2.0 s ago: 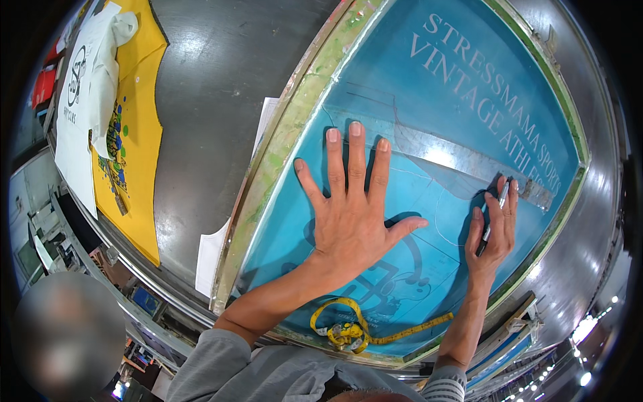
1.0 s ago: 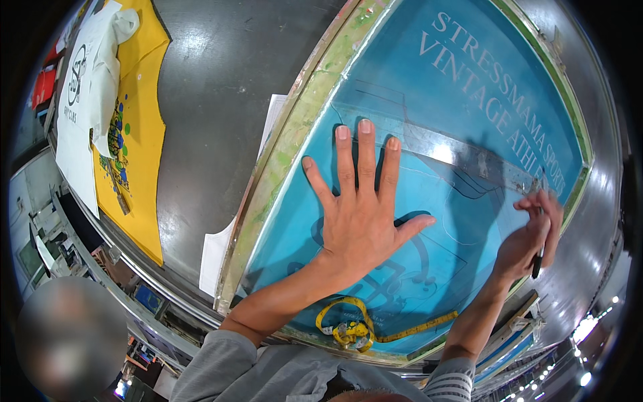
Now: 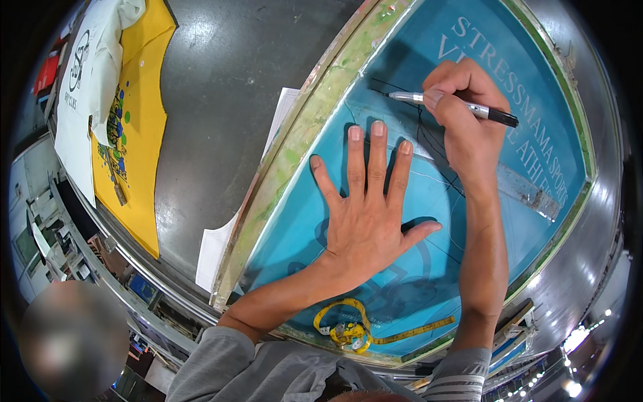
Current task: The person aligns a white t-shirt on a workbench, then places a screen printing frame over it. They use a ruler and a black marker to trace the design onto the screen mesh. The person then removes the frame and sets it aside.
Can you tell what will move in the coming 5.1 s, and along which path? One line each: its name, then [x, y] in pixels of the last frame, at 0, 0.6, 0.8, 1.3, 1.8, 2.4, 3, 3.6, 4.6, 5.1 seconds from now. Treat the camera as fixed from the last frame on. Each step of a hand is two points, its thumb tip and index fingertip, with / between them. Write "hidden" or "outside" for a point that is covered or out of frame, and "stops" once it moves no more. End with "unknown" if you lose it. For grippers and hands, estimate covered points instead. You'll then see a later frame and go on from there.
clear plastic ruler: [462, 163] [459, 163] [458, 163] [455, 159] [451, 156] [490, 169] [482, 173] [472, 196] [474, 208] [464, 200]
black and grey marker: [454, 106] [426, 93] [426, 94] [471, 111] [477, 113] [542, 225] [533, 221] [480, 280] [474, 293] [474, 290]
right hand: [425, 92]/[437, 99] [403, 92]/[418, 97] [402, 94]/[417, 97] [445, 109]/[460, 114] [456, 110]/[460, 112] [530, 223]/[542, 210] [521, 220]/[537, 211] [479, 273]/[491, 270] [467, 286]/[484, 277] [464, 285]/[484, 274]

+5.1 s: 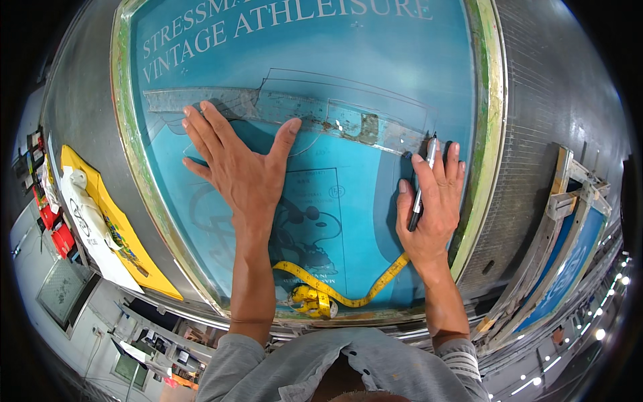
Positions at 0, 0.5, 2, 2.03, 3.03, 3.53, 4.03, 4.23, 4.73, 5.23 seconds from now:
clear plastic ruler: [289, 109] [287, 111] [280, 108] [282, 108] [278, 107] [299, 111] [300, 111] [301, 111] [285, 121] [349, 162]
black and grey marker: [423, 183] [424, 185] [440, 83] [393, 64] [342, 65] [430, 96] [441, 98] [443, 97] [410, 206] [343, 297]
right hand: [409, 185]/[414, 155] [412, 186]/[415, 158] [416, 75]/[412, 66] [387, 61]/[385, 59] [322, 69]/[338, 71] [409, 96]/[426, 101] [422, 102]/[435, 104] [425, 99]/[428, 103] [390, 214]/[393, 185] [336, 300]/[333, 293]

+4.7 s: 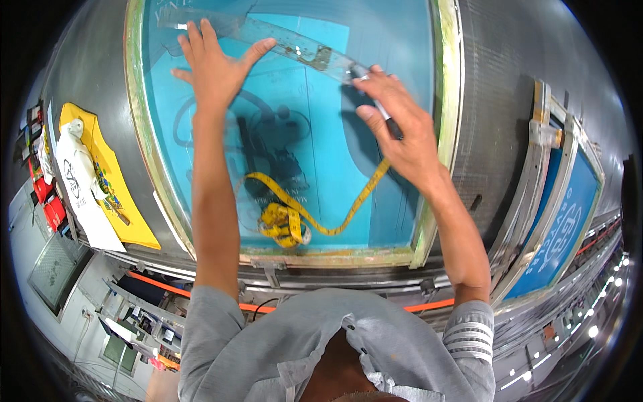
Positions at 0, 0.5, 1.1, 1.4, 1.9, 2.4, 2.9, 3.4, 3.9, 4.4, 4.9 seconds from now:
clear plastic ruler: [266, 37] [325, 87] [362, 144] [360, 156] [356, 156] [357, 163] stops
black and grey marker: [378, 103] [319, 227] [444, 254] [451, 227] [459, 204] [454, 206] [457, 214] [453, 212] [455, 211] [451, 218] [403, 200]
yellow measuring tape: [284, 223] [277, 224] [264, 222] stops
left hand: [268, 46]/[203, 21] [310, 74]/outside [356, 143]/[357, 67] [355, 200]/[366, 129] [340, 183]/[349, 124] [337, 187]/[348, 129] [334, 184]/[363, 135] [328, 174]/[347, 121] [335, 175]/[349, 125] [336, 175]/[349, 123] unknown
right hand: [358, 111]/[359, 83] [312, 234]/[307, 218] [440, 250]/[443, 237] [448, 221]/[445, 209] [460, 197]/[453, 184] [454, 200]/[450, 185] [454, 215]/[456, 195] [448, 210]/[449, 194] [454, 206]/[451, 192] [448, 213]/[452, 202] [397, 193]/[401, 198]

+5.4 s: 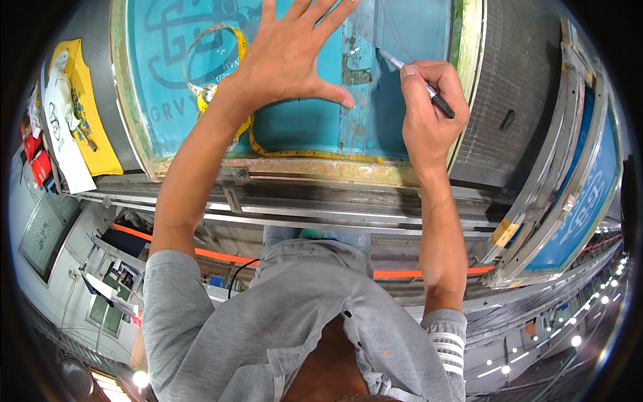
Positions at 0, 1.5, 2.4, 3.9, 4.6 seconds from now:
clear plastic ruler: [359, 46] outside outside outside outside
black and grey marker: [417, 83] [464, 110] [506, 97] outside outside
left hand: [335, 56]/outside [362, 18]/[323, 1] [280, 6]/outside [249, 21]/outside unknown
right hand: [407, 72]/[413, 80] [460, 101]/[456, 88] [508, 86]/[500, 75] outside outside

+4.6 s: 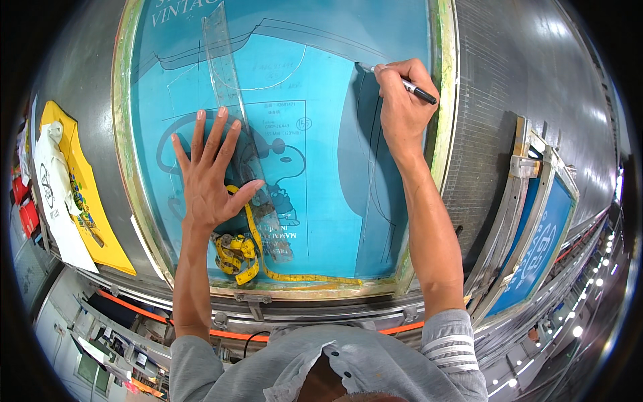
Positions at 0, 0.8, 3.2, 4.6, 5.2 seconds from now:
clear plastic ruler: [242, 140] [241, 139] [245, 142] [252, 160] [250, 164]
black and grey marker: [400, 82] [397, 87] [382, 162] [386, 193] [388, 198]
right hand: [384, 71]/[385, 82] [381, 76]/[383, 86] [364, 156]/[373, 159] [369, 190]/[380, 192] [370, 199]/[382, 196]

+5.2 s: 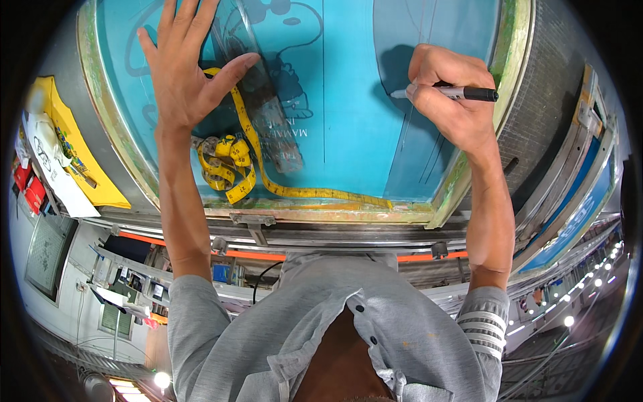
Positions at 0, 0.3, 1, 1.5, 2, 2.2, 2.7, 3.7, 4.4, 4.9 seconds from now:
clear plastic ruler: [241, 40] [243, 41] [243, 41] [240, 36] [247, 110] [247, 110] [247, 110] [247, 110] [182, 21] [47, 266]
black and grey marker: [445, 93] [446, 95] [448, 95] [514, 230] [467, 310] [474, 306] [490, 341] [363, 154] [328, 45] [92, 232]
yellow measuring tape: [226, 164] [226, 164] [226, 164] [226, 164] [226, 164] [226, 164] [226, 164] [245, 159] [113, 305] [122, 320]
black marker cap: [511, 166] [511, 166] [511, 166] [511, 166] [497, 120] [492, 107] [476, 320] hidden hidden hidden
left hand: [255, 59]/outside [255, 60]/outside [252, 58]/outside [221, 33]/[206, 3] [494, 122]/[496, 102] [479, 107]/[486, 91] [470, 312]/[480, 300] [274, 152]/[235, 134] [108, 289]/[98, 287] [119, 322]/[114, 317]
right hand: [419, 90]/[436, 90] [419, 93]/[440, 93] [426, 103]/[447, 95] [519, 210]/[510, 192] [465, 307]/[464, 303] [471, 303]/[471, 299] [489, 341]/[492, 341] [337, 166]/[344, 151] [306, 68]/[316, 44] [82, 230]/[84, 223]

